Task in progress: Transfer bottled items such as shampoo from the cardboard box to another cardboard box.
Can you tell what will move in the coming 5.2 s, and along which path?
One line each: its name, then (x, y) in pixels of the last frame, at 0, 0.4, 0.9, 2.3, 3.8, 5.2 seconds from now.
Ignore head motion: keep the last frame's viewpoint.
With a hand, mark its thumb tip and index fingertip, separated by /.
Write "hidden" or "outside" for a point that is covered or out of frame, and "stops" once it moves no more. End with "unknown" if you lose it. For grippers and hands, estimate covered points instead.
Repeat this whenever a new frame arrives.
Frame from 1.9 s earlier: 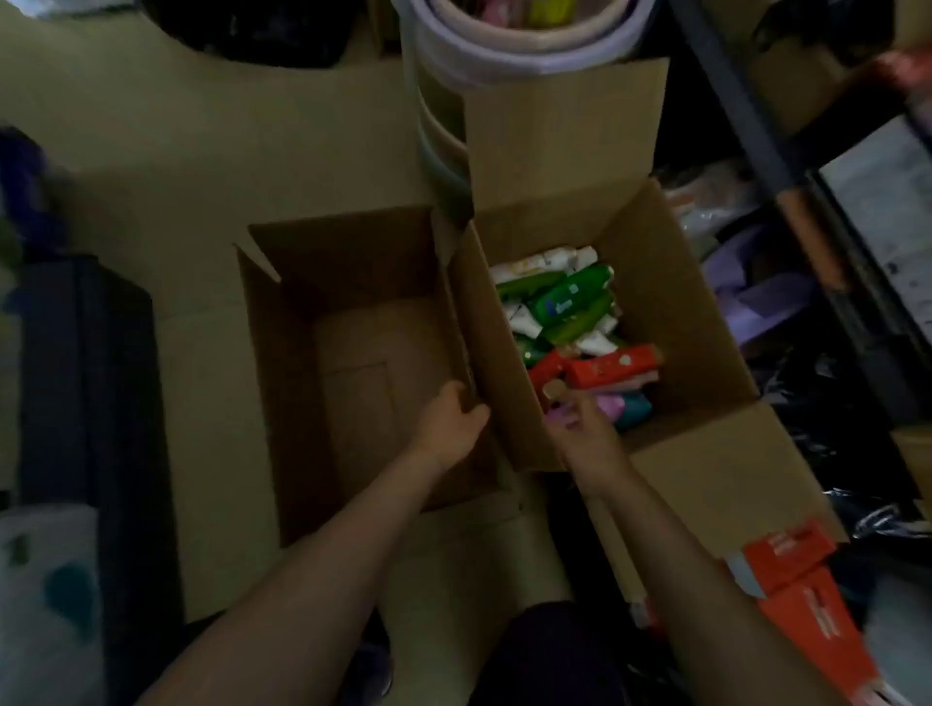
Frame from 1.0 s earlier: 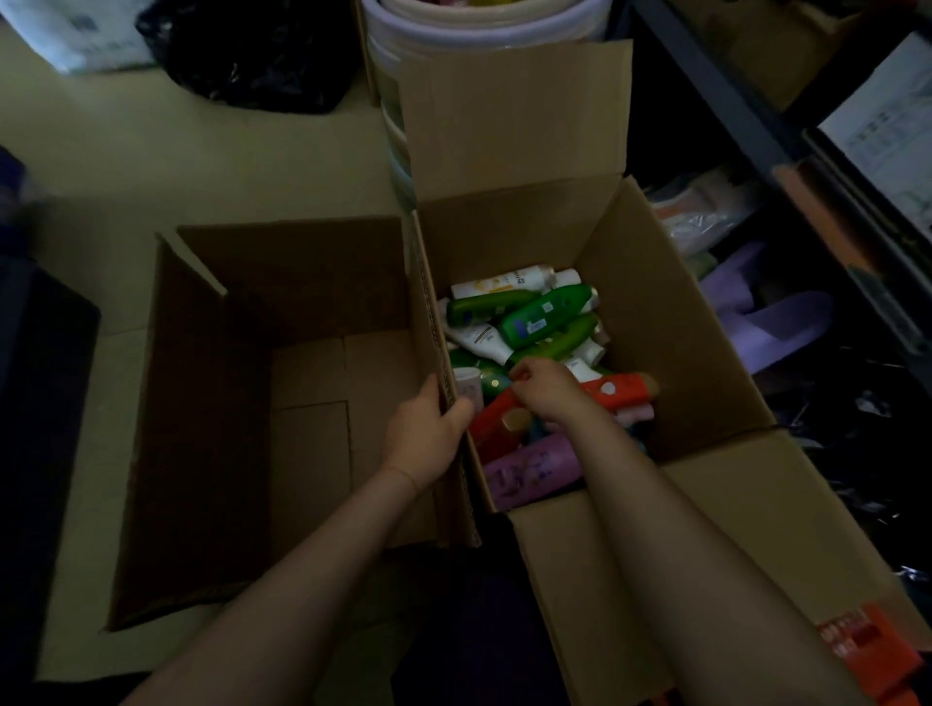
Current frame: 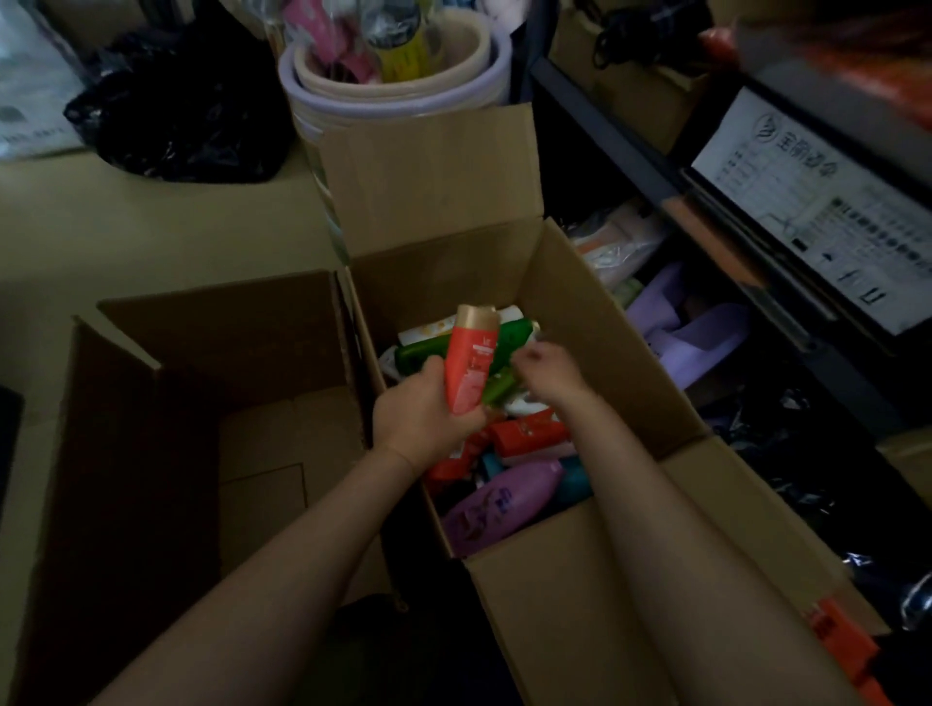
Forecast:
red bottle with gold cap: (469, 360) (470, 361) (295, 358) (330, 428) stops
red bottle with gold cap: (530, 432) (536, 436) (419, 365) (360, 509) stops
pale pink bottle: (539, 454) hidden hidden (557, 439) (450, 366) (285, 407)
purple-pink bottle: (502, 505) (502, 505) (502, 505) (502, 505) (504, 466) (422, 330)
left hand: (492, 401)/(446, 381) (484, 392)/(444, 373) (327, 358)/(304, 343) (412, 425)/(378, 355) (453, 357)/(447, 345) (283, 388)/(275, 399)
right hand: (510, 351)/(505, 365) (521, 441)/(514, 403) (396, 308)/(395, 340) (508, 438)/(510, 434) (474, 417)/(463, 446) (430, 290)/(414, 265)

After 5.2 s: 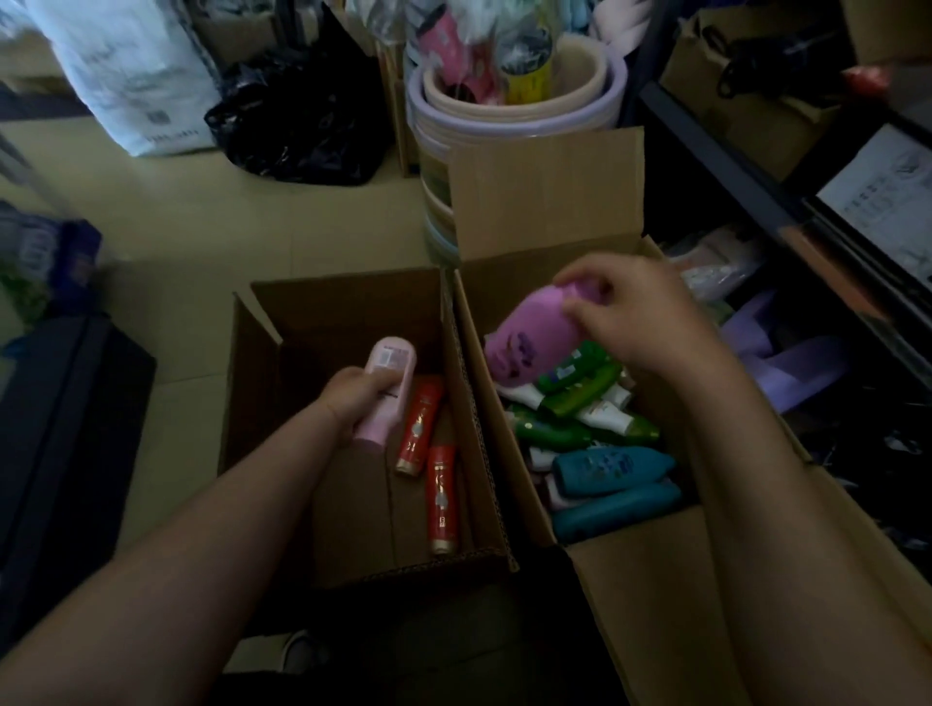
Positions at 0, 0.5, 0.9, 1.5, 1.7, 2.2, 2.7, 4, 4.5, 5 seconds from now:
pale pink bottle: (383, 392) (375, 468) stops
purple-pink bottle: (542, 332) (417, 415) (417, 464) stops
bright green bottle: (574, 365) (574, 365) (574, 365) (590, 348) (587, 351) (577, 356) (430, 296) (325, 443) stops
olive green bottle: (582, 390) (582, 390) (582, 390) (579, 389) (580, 389) (567, 402) (490, 322) hidden hidden hidden
white bottle with green print: (520, 393) hidden hidden hidden hidden hidden hidden (549, 379) (554, 338) (565, 330)
white Rejoice bottle: (604, 416) (604, 416) (604, 416) (604, 416) (604, 416) (604, 416) (604, 416) (587, 379) (600, 387) (600, 387)
left hand: (401, 373)/(388, 383) (365, 388)/(369, 390) (450, 326)/(453, 318) (584, 370)/(576, 354) (584, 376)/(578, 360) (592, 368)/(579, 350) (459, 306)/(433, 292) (572, 383)/(564, 361) (567, 367)/(543, 347) (581, 357)/(558, 339)
right hand: (563, 296)/(550, 273) (423, 365)/(413, 349) (495, 331)/(491, 326) (603, 344)/(594, 370) (591, 345)/(584, 375) (571, 338)/(563, 354) (487, 282)/(480, 281) (584, 369)/(596, 361) (563, 419)/(574, 416) (547, 414)/(554, 406)

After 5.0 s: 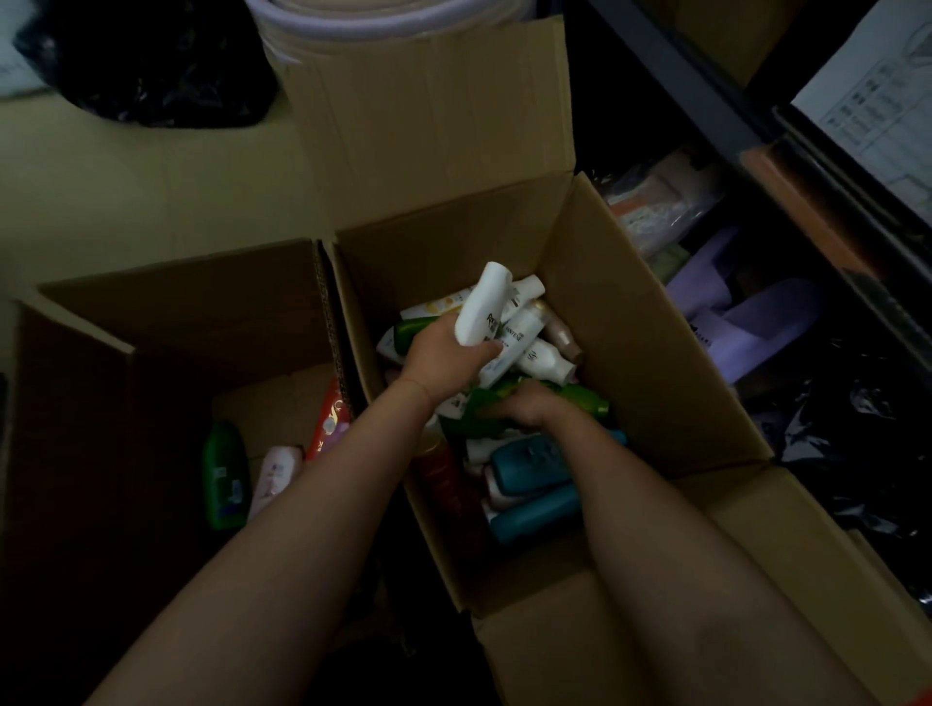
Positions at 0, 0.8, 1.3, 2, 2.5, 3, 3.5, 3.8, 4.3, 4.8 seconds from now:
white bottle with green print: (482, 307) (265, 367) (238, 472) stops
bright green bottle with gold print: (481, 413) (301, 349) (247, 520) stops
white Pantene bottle: (511, 342) (511, 342) (511, 342) (511, 342) (463, 348) (449, 294) (231, 366) (329, 472) stops
left hand: (502, 342)/(477, 318) (254, 336)/(264, 347) (228, 410)/(242, 414) (391, 360)/(372, 309) (398, 352)/(381, 313) (450, 323)/(402, 300) (299, 353)/(265, 343) (340, 347)/(311, 345) (379, 345)/(356, 306) (376, 347)/(345, 306)
right hand: (476, 405)/(487, 391) (314, 195)/(312, 203) (263, 388)/(257, 376) (473, 354)/(518, 345) (449, 344)/(454, 355) (484, 238)/(449, 272) (382, 284)/(365, 287) (421, 321)/(403, 334) (429, 369)/(434, 358) (389, 338)/(407, 352)

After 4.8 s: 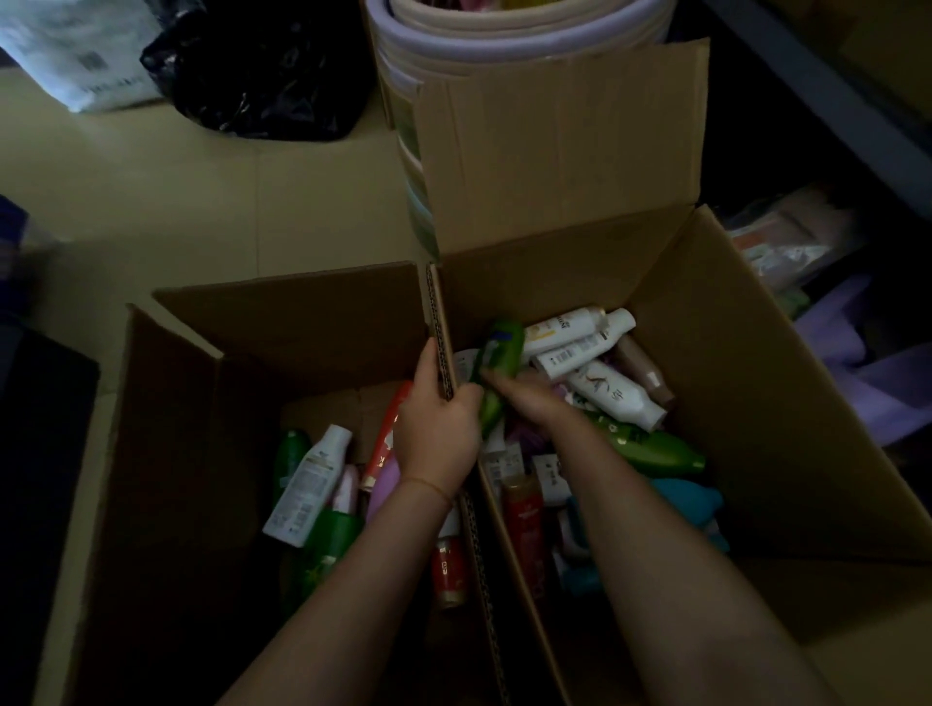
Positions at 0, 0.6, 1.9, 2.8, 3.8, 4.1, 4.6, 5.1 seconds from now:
olive green bottle: (497, 373) (487, 396) (404, 507) (404, 507) (404, 507) (404, 507) (404, 507) hidden
white Rejoice bottle: (616, 395) (616, 395) (616, 395) (609, 366) (564, 375) (560, 355) (325, 470) (335, 581)
olive green bottle: (645, 447) (645, 447) (645, 447) (645, 447) (597, 433) (603, 342) (391, 400) (348, 440)
left hand: (478, 382)/(442, 333) (476, 376)/(446, 328) (572, 394)/(563, 373) (590, 395)/(570, 358) (606, 356)/(559, 345) (583, 308)/(566, 327) (329, 417)/(334, 415) (513, 381)/(437, 333)
right hand: (473, 366)/(485, 379) (470, 381)/(460, 387) (568, 385)/(552, 401) (612, 358)/(617, 349) (599, 455)/(617, 440) (594, 353)/(591, 335) (393, 389)/(396, 403) (590, 370)/(576, 373)

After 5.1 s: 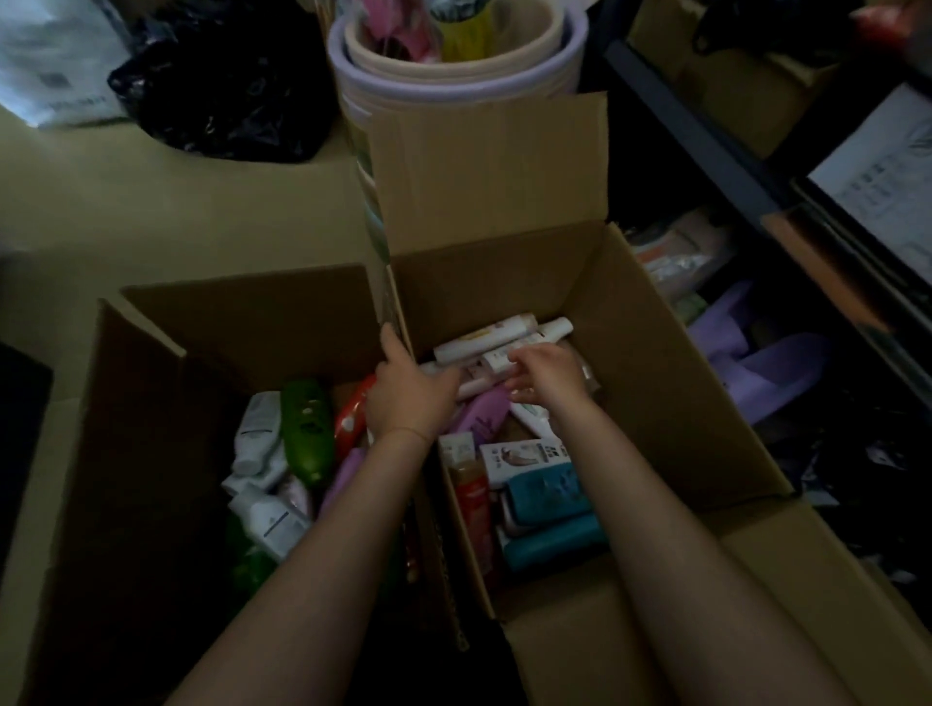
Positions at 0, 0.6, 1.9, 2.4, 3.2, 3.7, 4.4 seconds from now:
white bottle with coconut picture: (523, 460) (506, 460) (302, 462) (370, 449) stops
teal blue bottle: (548, 493) (548, 493) (548, 493) (548, 493) (530, 490) (431, 380) (326, 410)
left hand: (452, 364)/(388, 325) (409, 362)/(382, 320) (340, 418)/(308, 409) (427, 355)/(397, 344) (420, 356)/(393, 343) (314, 363)/(365, 369) (463, 394)/(421, 354)
right hand: (520, 357)/(509, 360) (495, 495)/(501, 435) (474, 348)/(453, 363) (508, 422)/(518, 430) (481, 479)/(508, 496) (453, 310)/(425, 334) (479, 384)/(472, 405)

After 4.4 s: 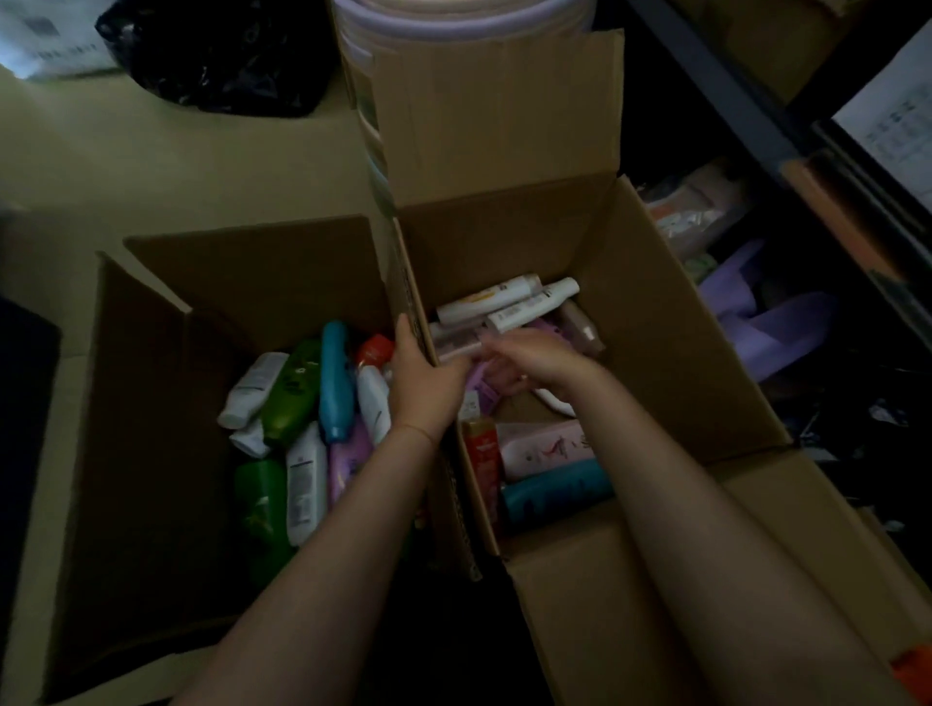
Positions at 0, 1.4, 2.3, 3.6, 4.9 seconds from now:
red bottle with gold cap: (484, 466) (397, 343) (323, 411) stops
white bottle with green stripe: (469, 406) (469, 406) (469, 406) (418, 335) (352, 385)
left hand: (468, 348)/(426, 309) (410, 285)/(413, 300) (432, 330)/(403, 298) (364, 266)/(397, 296) (416, 292)/(401, 271)
right hand: (484, 339)/(477, 360) (399, 216)/(406, 252) (459, 408)/(469, 396) (432, 247)/(414, 279) (471, 327)/(470, 331)

